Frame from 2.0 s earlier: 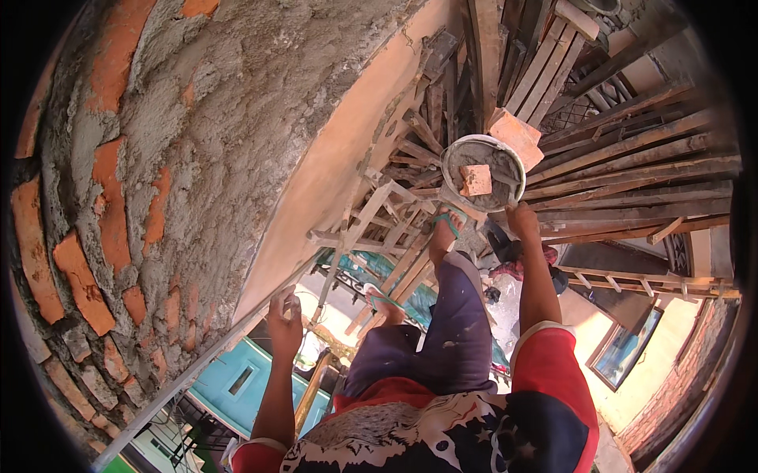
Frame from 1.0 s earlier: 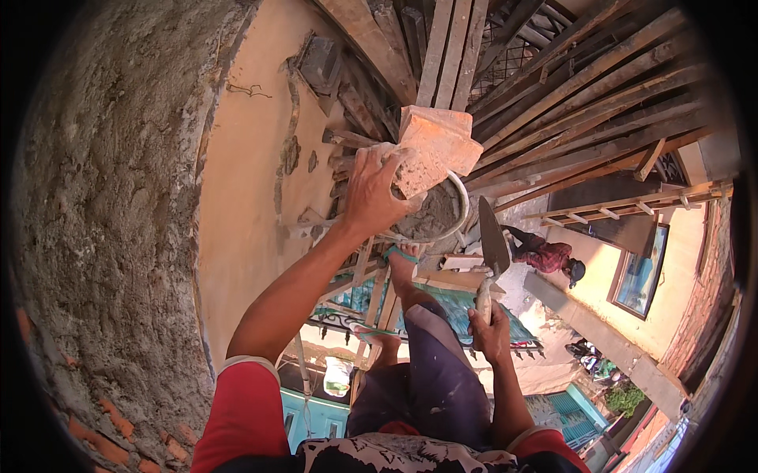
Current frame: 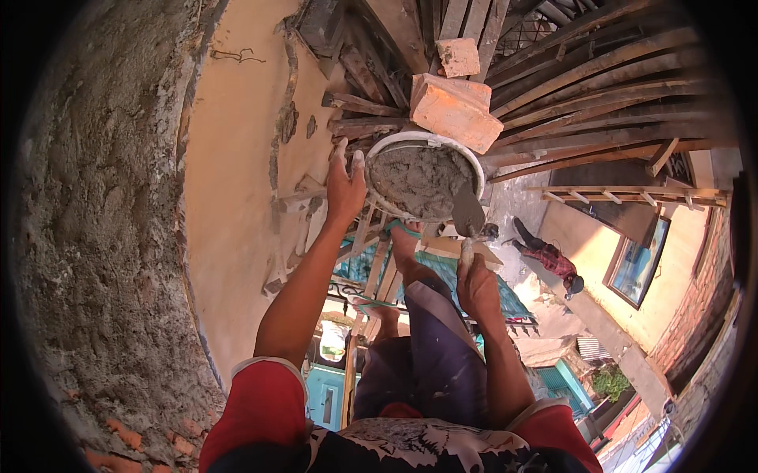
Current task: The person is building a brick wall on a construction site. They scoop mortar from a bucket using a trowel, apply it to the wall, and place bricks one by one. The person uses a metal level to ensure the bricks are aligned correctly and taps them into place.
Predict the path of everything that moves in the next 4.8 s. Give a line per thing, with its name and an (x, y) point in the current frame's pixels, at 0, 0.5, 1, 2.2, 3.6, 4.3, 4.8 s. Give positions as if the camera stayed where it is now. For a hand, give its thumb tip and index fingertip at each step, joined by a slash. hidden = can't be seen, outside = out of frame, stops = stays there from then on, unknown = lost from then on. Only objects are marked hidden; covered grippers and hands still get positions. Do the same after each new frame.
steel trowel with wooden handle: (468, 225) (444, 211) (429, 203) hidden hidden hidden (351, 330)
left hand: (361, 150)/(347, 134) (365, 175)/(360, 160) (364, 177)/(360, 163) (157, 471)/outside (324, 387)/(312, 380) (328, 394)/(318, 386) (310, 400)/(299, 390)
right hand: (462, 264)/(473, 258) (450, 215)/(441, 228) (428, 220)/(430, 233) unknown

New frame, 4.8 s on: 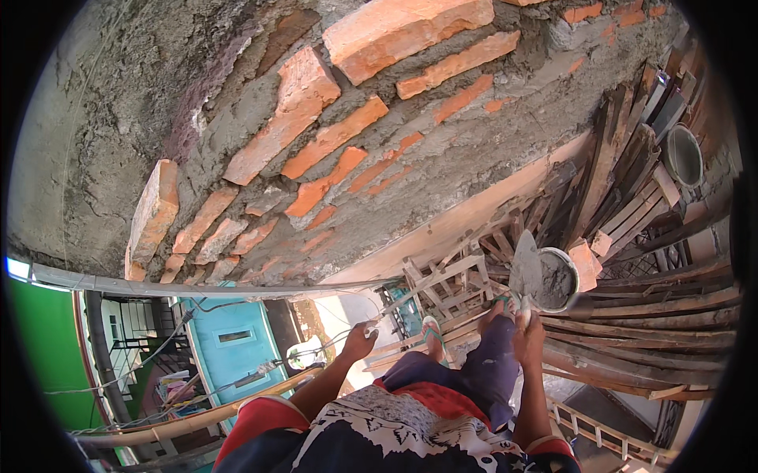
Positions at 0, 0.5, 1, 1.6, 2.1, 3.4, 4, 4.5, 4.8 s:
steel trowel with wooden handle: (525, 280) (562, 304) (550, 304) (550, 300) (568, 253) (381, 32) (380, 42) (373, 51) (369, 36)
left hand: (376, 333)/(375, 322) (393, 327)/(397, 317) (400, 319)/(403, 311) (394, 332)/(394, 325) (397, 320)/(395, 313) (374, 341)/(373, 335) stops
right hand: (519, 311)/(519, 314) (544, 321)/(550, 325) (545, 312)/(550, 319) (547, 321)/(537, 324) (602, 298)/(596, 307) (446, 26)/(424, 76) (429, 41)/(411, 82) (421, 29)/(403, 76) (430, 21)/(414, 72)

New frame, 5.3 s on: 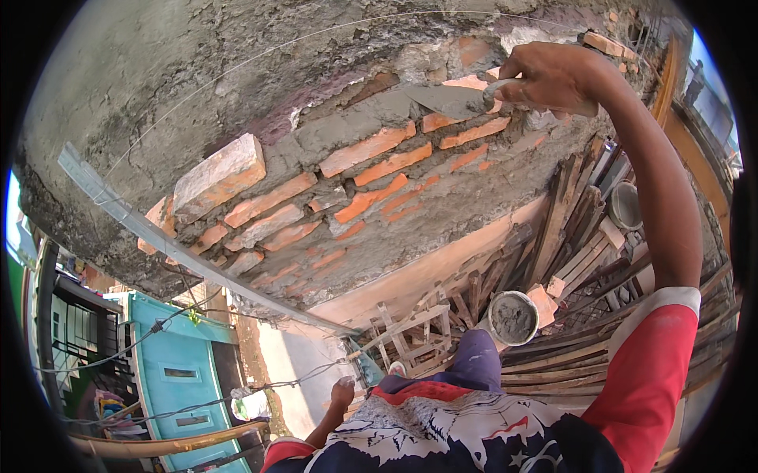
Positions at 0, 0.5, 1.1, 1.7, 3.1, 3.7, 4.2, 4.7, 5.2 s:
steel trowel with wooden handle: (465, 102) (505, 158) (512, 325) (516, 333) stops
whole red brick: (541, 306) (541, 306) (541, 306) (541, 306) (573, 280) (415, 124) (328, 122) stops
left hand: (354, 381)/(353, 375) (347, 387)/(346, 383) (350, 353)/(353, 343) (369, 260)/(360, 250) (379, 274)/(373, 253) (370, 352)/(361, 338) (360, 391)/(353, 387) (351, 387)/(346, 384) (355, 391)/(351, 388)
right hand: (509, 96)/(522, 88) (553, 189)/(551, 192) (504, 348)/(515, 347) (532, 340)/(543, 342) (563, 299)/(586, 288) (456, 173)/(426, 96) (352, 139)/(323, 98) (334, 136)/(310, 98) (348, 95)/(337, 74)

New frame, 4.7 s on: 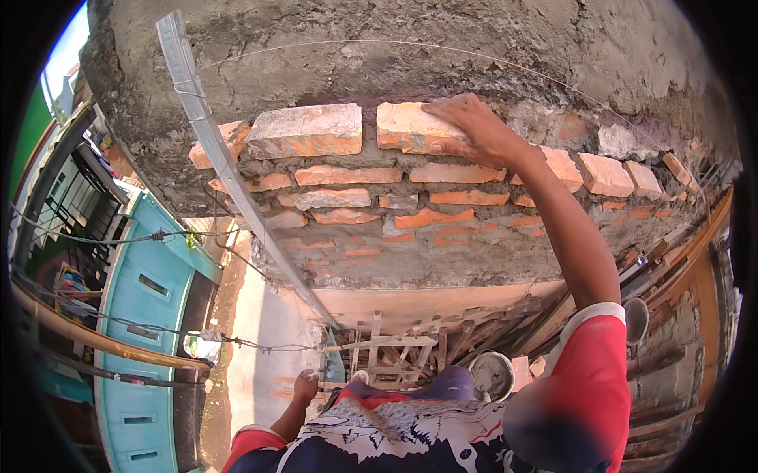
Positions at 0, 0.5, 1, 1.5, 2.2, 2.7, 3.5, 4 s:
left hand: (319, 377)/(314, 372) (320, 383)/(317, 378) (315, 376)/(312, 373) (307, 386)/(304, 379) (308, 380)/(306, 372) (310, 383)/(307, 377) (336, 318)/(336, 302) (329, 159)/(327, 131)
right hand: (432, 149)/(424, 104) (462, 120)/(457, 96) (450, 145)/(438, 111) (458, 129)/(447, 110) (460, 129)/(449, 117) (464, 130)/(454, 114) (426, 139)/(422, 112) (432, 141)/(429, 109)

